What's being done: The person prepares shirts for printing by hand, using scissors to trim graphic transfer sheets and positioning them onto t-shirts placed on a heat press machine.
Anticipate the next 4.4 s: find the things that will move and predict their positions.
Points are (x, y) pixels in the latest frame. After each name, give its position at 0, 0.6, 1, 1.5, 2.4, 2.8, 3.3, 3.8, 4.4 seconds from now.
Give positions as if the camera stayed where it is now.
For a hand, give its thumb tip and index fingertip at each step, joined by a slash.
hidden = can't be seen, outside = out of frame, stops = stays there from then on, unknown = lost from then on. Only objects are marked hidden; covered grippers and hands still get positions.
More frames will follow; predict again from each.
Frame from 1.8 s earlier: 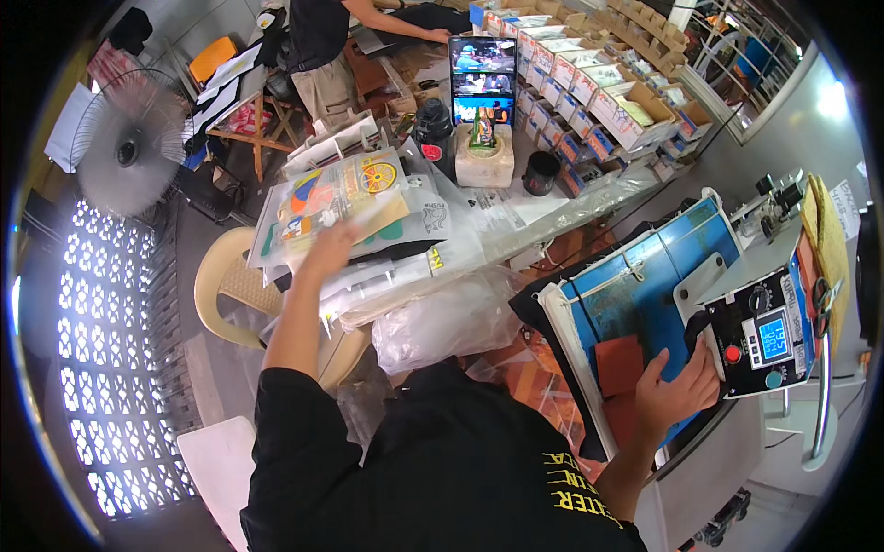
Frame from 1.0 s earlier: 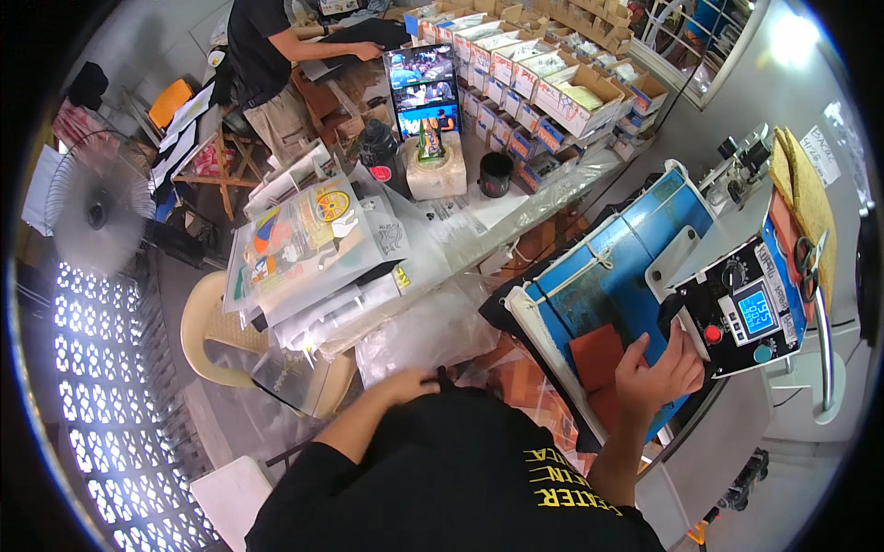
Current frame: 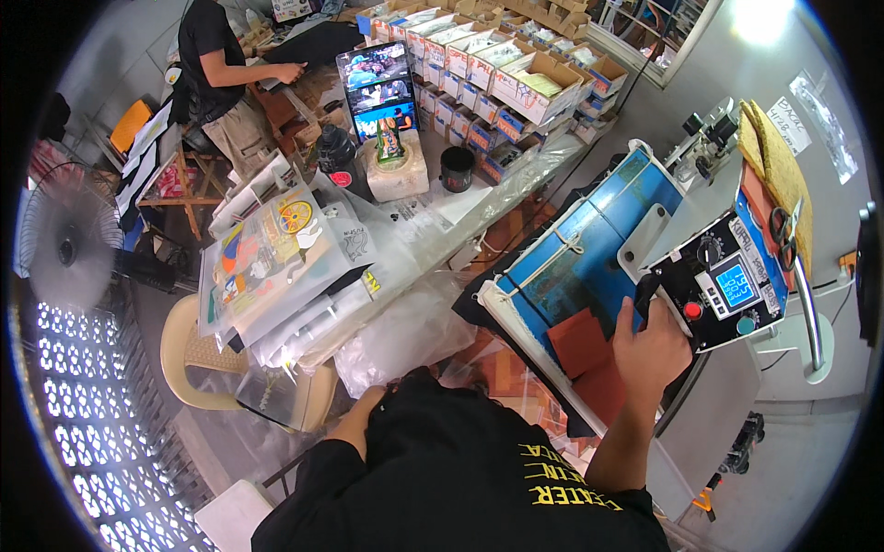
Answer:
heat press head with blue platen: (638, 255) (638, 255) (638, 255) (638, 255) (642, 253) (687, 270) (728, 367) (742, 393) (720, 432)
black t-shirt with cat print: (470, 304) (470, 304) (470, 304) (470, 304) (470, 304) (470, 304) (470, 304) (470, 304) (607, 290)
left hand: (391, 383)/(385, 395) (401, 386)/(389, 391) (407, 378)/(395, 385) (404, 380)/(395, 388) (402, 384)/(389, 386) (400, 382)/(394, 389) (441, 293)/(448, 302) (621, 220)/(624, 214) (666, 209)/(659, 214)
right hand: (632, 299)/(648, 316) (636, 294)/(651, 320) (634, 292)/(651, 321) (633, 294)/(651, 322) (635, 296)/(649, 320) (673, 336)/(679, 365) (730, 431)/(719, 445) (744, 461)/(732, 463) (710, 514)/(714, 517)

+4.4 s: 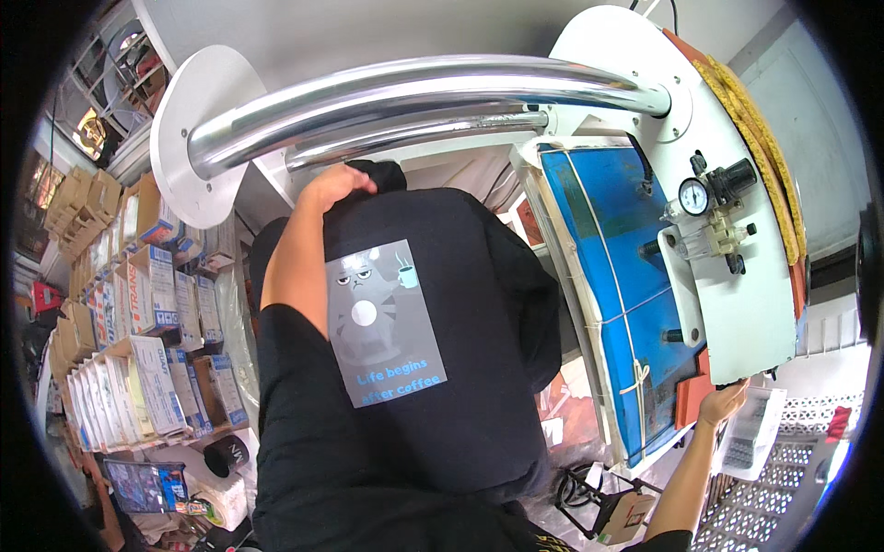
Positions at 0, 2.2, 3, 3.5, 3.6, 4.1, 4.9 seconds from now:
black t-shirt with cat print: (421, 338) hidden outside outside stops

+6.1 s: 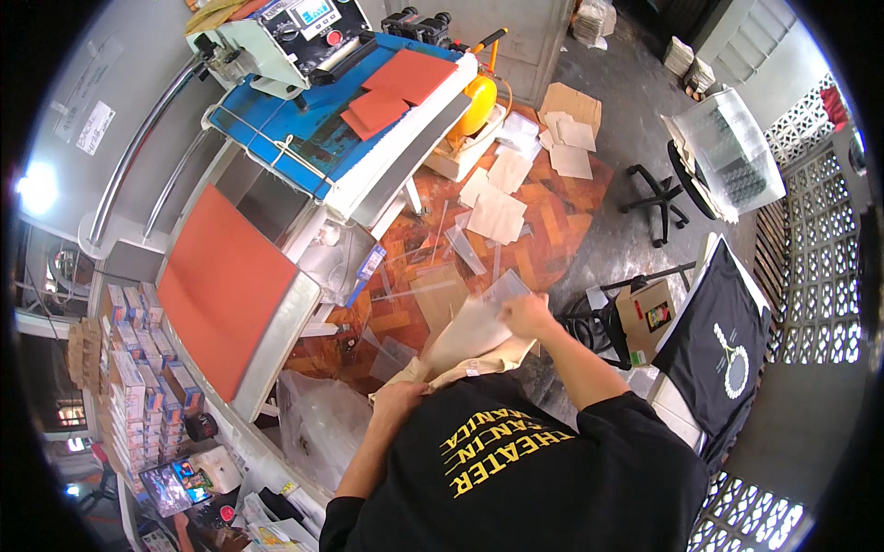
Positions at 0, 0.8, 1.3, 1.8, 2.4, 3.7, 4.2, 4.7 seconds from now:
tan t-shirt: (449, 366) (332, 400) (271, 385) (209, 306) (250, 313) (207, 321) (239, 326) (231, 323)
small red silicone pad: (412, 75) (412, 75) (412, 75) (412, 75) (412, 75) (245, 241) (184, 288) hidden
left hand: (424, 396)/(423, 391) (270, 418)/(267, 414) (242, 449)/(238, 442) (154, 353)/(151, 351) (210, 394)/(221, 394) (201, 361)/(190, 346) (176, 301)/(172, 290) (208, 299)/(206, 296)
right hand: (502, 315)/(506, 312) (399, 406)/(403, 404) (352, 303)/(352, 295) (213, 187)/(216, 173) (314, 215)/(317, 218) (255, 239)/(242, 212) (220, 279)/(219, 269) (221, 280)/(218, 276)

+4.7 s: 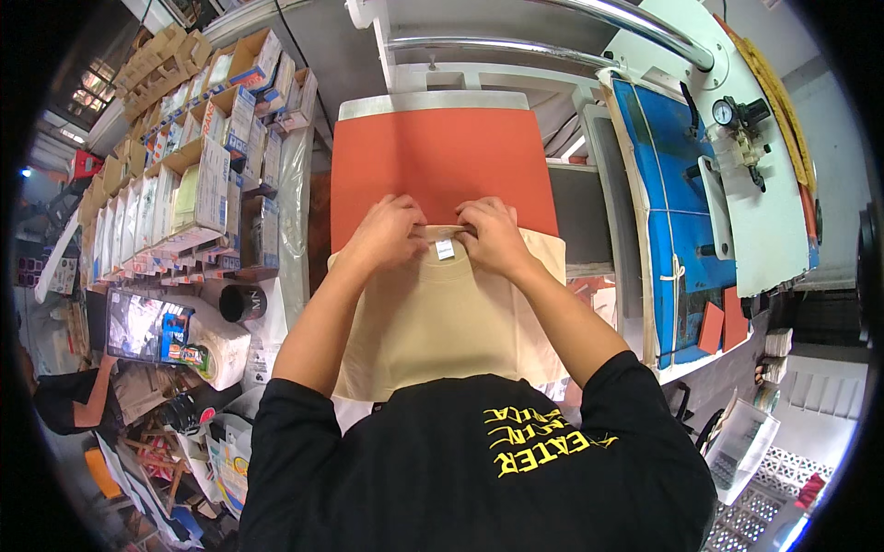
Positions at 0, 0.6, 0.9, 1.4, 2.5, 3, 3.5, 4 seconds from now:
tan t-shirt: (445, 304) (444, 309) (443, 311) (458, 314) (349, 426) stops
black-handled scissors: (818, 220) (818, 220) (818, 220) (818, 220) hidden (299, 434) (322, 437) (321, 446)
left hand: (421, 226)/(419, 216) (418, 230)/(412, 223) (431, 283)/(429, 234) (427, 277)/(440, 228) (255, 472)/(242, 487) (274, 499)/(262, 512) (268, 491)/(262, 498) (255, 487)/(250, 495)
right hand: (462, 232)/(464, 224) (464, 230)/(469, 218) (453, 270)/(464, 260) (457, 260)/(455, 238) (715, 73)/(709, 44) (357, 391)/(316, 383) (367, 412)/(335, 400) (364, 422)/(332, 413)

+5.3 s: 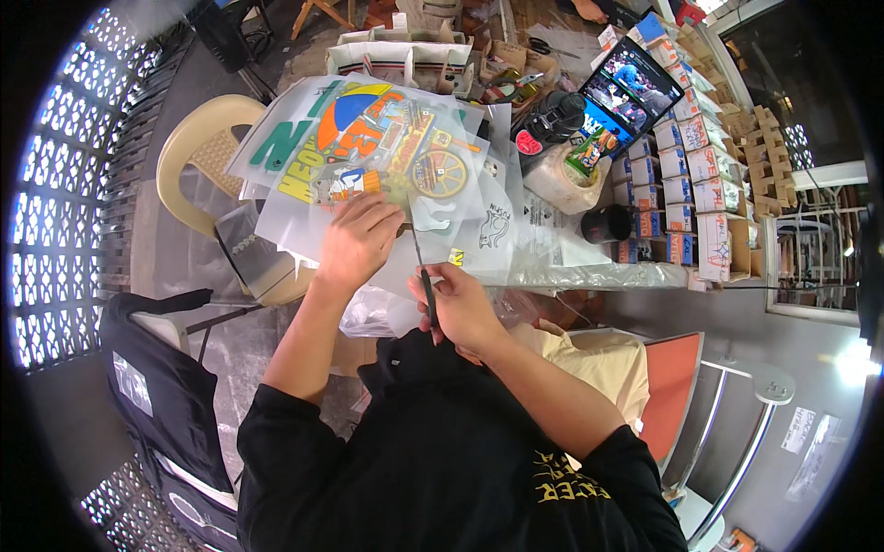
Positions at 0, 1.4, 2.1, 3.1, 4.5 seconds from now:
black-handled scissors: (425, 283) (519, 300) (421, 289) (412, 298) (559, 384)
small logo label transfer film: (412, 145) (404, 137) (384, 207) (367, 239) (536, 278)
small cartoon character transfer: (349, 184) (356, 204) stops
left hand: (392, 226)/(397, 216) (395, 129)/(387, 100) (361, 183)/(368, 175) (350, 214)/(362, 210) (516, 246)/(522, 240)
right hand: (410, 280)/(417, 276) (501, 310)/(503, 292) (410, 315)/(408, 303) (397, 321)/(402, 301) (533, 400)/(534, 364)

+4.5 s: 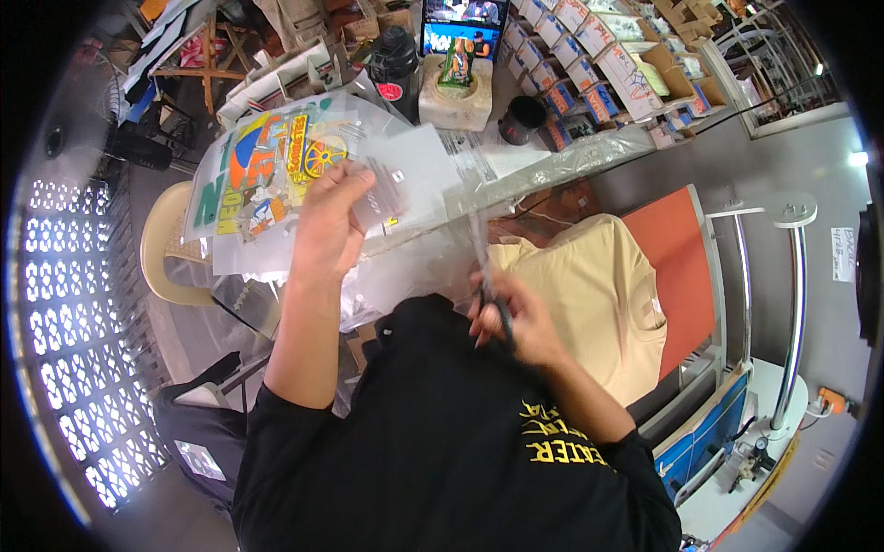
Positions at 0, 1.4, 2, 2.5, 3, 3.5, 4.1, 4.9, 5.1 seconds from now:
black-handled scissors: (489, 283) (461, 342) (473, 308) (495, 327) (493, 327) (488, 323) (534, 285) (493, 319) (493, 315)
small logo label transfer film: (387, 190) (423, 270) (438, 329) (443, 245) (454, 243) (446, 248) (482, 255) (468, 231) (469, 228)
left hand: (371, 175)/(377, 167) (402, 257)/(409, 250) (435, 311)/(436, 291) (436, 242)/(443, 216) (450, 241)/(457, 215) (443, 246)/(447, 219) (473, 268)/(473, 261) (455, 223)/(457, 218) (458, 225)/(460, 216)
right hand: (475, 311)/(472, 276) (445, 372)/(449, 343) (453, 331)/(464, 291) (480, 367)/(479, 320) (474, 361)/(479, 319) (468, 355)/(475, 321) (499, 320)/(511, 277) (476, 358)/(483, 316) (476, 352)/(484, 316)

